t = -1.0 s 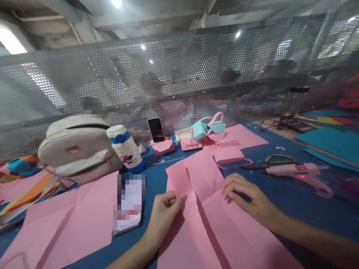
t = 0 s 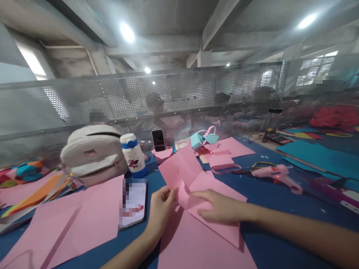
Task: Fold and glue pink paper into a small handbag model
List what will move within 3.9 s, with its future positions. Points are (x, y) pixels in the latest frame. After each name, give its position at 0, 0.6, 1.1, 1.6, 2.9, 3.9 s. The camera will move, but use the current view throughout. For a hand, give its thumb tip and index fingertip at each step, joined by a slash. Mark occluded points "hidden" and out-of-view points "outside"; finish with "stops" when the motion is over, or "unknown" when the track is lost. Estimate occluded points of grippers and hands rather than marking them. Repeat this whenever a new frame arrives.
creased pink paper sheet: (197, 190) (204, 194) (204, 195) (204, 196) (205, 203) (205, 207)
left hand: (180, 186)/(176, 200) (189, 195)/(194, 187) (185, 192)/(188, 182) (186, 195)/(184, 179) (187, 196)/(182, 178) (192, 194)/(182, 211)
right hand: (202, 215)/(186, 199) (211, 213)/(198, 214) (213, 212)/(194, 211) (212, 210)/(193, 206) (198, 194)/(205, 203) (197, 207)/(213, 207)

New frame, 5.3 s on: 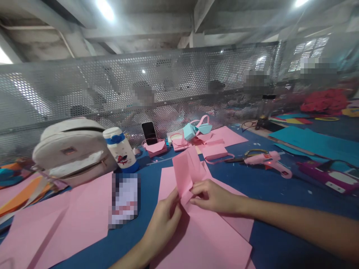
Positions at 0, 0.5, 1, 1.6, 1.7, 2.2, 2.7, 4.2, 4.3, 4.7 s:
creased pink paper sheet: (199, 205) (201, 206) (203, 203) (206, 201) (205, 203) (208, 206) (202, 209) (192, 199) (192, 197) (196, 204)
left hand: (181, 204)/(191, 197) (184, 206)/(192, 187) (189, 204)/(197, 185) (187, 202)/(194, 204) (185, 201)/(189, 211) (183, 205)/(177, 224) (178, 203)/(180, 215) (171, 190)/(176, 181) (171, 189)/(175, 182) (175, 190)/(177, 186)
right hand: (191, 201)/(205, 203) (189, 200)/(200, 205) (186, 197)/(189, 196) (185, 197)/(187, 197) (184, 198)/(186, 198) (180, 202)/(184, 201) (169, 194)/(173, 198) (177, 180)/(181, 181) (177, 180)/(181, 182) (179, 184)/(182, 185)

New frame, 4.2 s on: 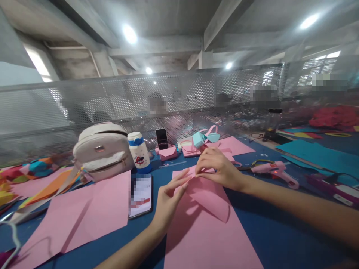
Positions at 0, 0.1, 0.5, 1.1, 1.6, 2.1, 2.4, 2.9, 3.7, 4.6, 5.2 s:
creased pink paper sheet: (206, 191) (206, 190) (209, 196) (210, 194) (210, 195) (212, 196) (212, 196) (210, 197) (212, 195) (215, 194) (213, 198)
left hand: (189, 183)/(192, 177) (188, 182)/(191, 178) (191, 184)/(192, 181) (192, 186)/(193, 183) (191, 189)/(196, 186) (191, 190)/(197, 188) (194, 192)/(197, 190) (192, 190)/(195, 191) (190, 190)/(194, 193) (195, 194)/(192, 198) (198, 196)/(196, 195)
right hand: (194, 175)/(197, 176) (194, 175)/(197, 177) (196, 178)/(198, 180) (197, 181)/(200, 182) (197, 181)/(199, 182) (198, 181)/(198, 183) (197, 182)/(197, 183) (196, 183)/(197, 184) (198, 176)/(197, 180) (197, 180)/(200, 182) (195, 186)/(197, 190)

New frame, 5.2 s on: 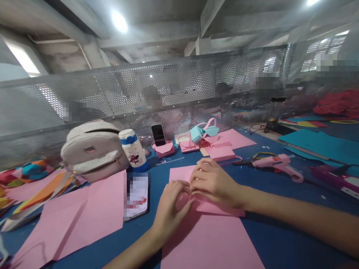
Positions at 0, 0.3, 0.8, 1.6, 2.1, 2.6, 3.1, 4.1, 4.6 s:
creased pink paper sheet: (210, 200) (209, 201) (207, 192) (206, 191) (208, 193) (205, 188) (204, 195) (207, 203) (208, 208)
left hand: (193, 198)/(191, 197) (192, 194)/(189, 201) (181, 186)/(179, 191) (183, 183)/(179, 189) (185, 187)/(185, 191) (184, 185)/(182, 193) (179, 185)/(181, 188) (178, 190)/(182, 190) (180, 189)/(182, 190)
right hand: (190, 189)/(192, 192) (190, 190)/(193, 192) (215, 145)/(206, 134) (217, 177)/(216, 170) (217, 171)/(218, 178) (217, 170)/(226, 181) (226, 162)/(224, 150) (182, 185)/(187, 185) (178, 184)/(183, 182)

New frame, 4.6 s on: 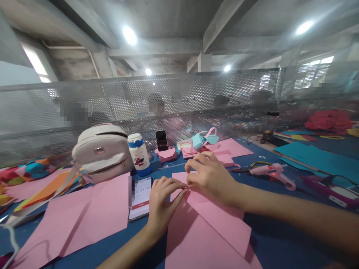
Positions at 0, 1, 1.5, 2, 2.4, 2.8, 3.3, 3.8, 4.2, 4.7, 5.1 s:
creased pink paper sheet: (212, 205) (192, 210) (194, 222) (198, 218) (197, 203) (194, 197) (189, 188) (189, 190) (188, 191) (190, 187) (190, 189)
right hand: (186, 183)/(190, 182) (204, 183)/(208, 188) (209, 206)/(210, 208) (216, 211)/(216, 210) (219, 216)/(211, 206) (219, 211)/(211, 205) (224, 209)/(220, 212) stops

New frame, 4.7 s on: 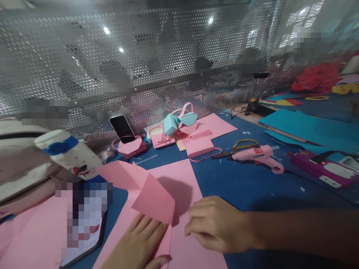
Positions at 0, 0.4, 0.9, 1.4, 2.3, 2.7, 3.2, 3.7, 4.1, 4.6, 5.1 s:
creased pink paper sheet: (144, 212) (144, 212) (144, 213) (144, 214) (139, 219) (137, 224) (143, 215) (141, 215) (138, 228) (136, 228) (143, 235)
left hand: (175, 258)/(179, 219) (173, 258)/(180, 217) (174, 257)/(174, 229) (161, 239)/(166, 236) (146, 241)/(156, 230) (146, 258)/(150, 238) (159, 228)/(161, 233) (149, 237)/(163, 231) (138, 257)/(156, 244) outside/(166, 239) (147, 245)/(157, 249)
right hand: (193, 234)/(186, 236) (193, 233)/(186, 236) (192, 233)/(186, 236) (191, 234)/(173, 230) (162, 260)/(161, 233) (162, 259)/(162, 234) (167, 265)/(165, 233) (170, 266)/(166, 233) (177, 259)/(166, 237) (176, 228)/(159, 228) (162, 229)/(145, 233)

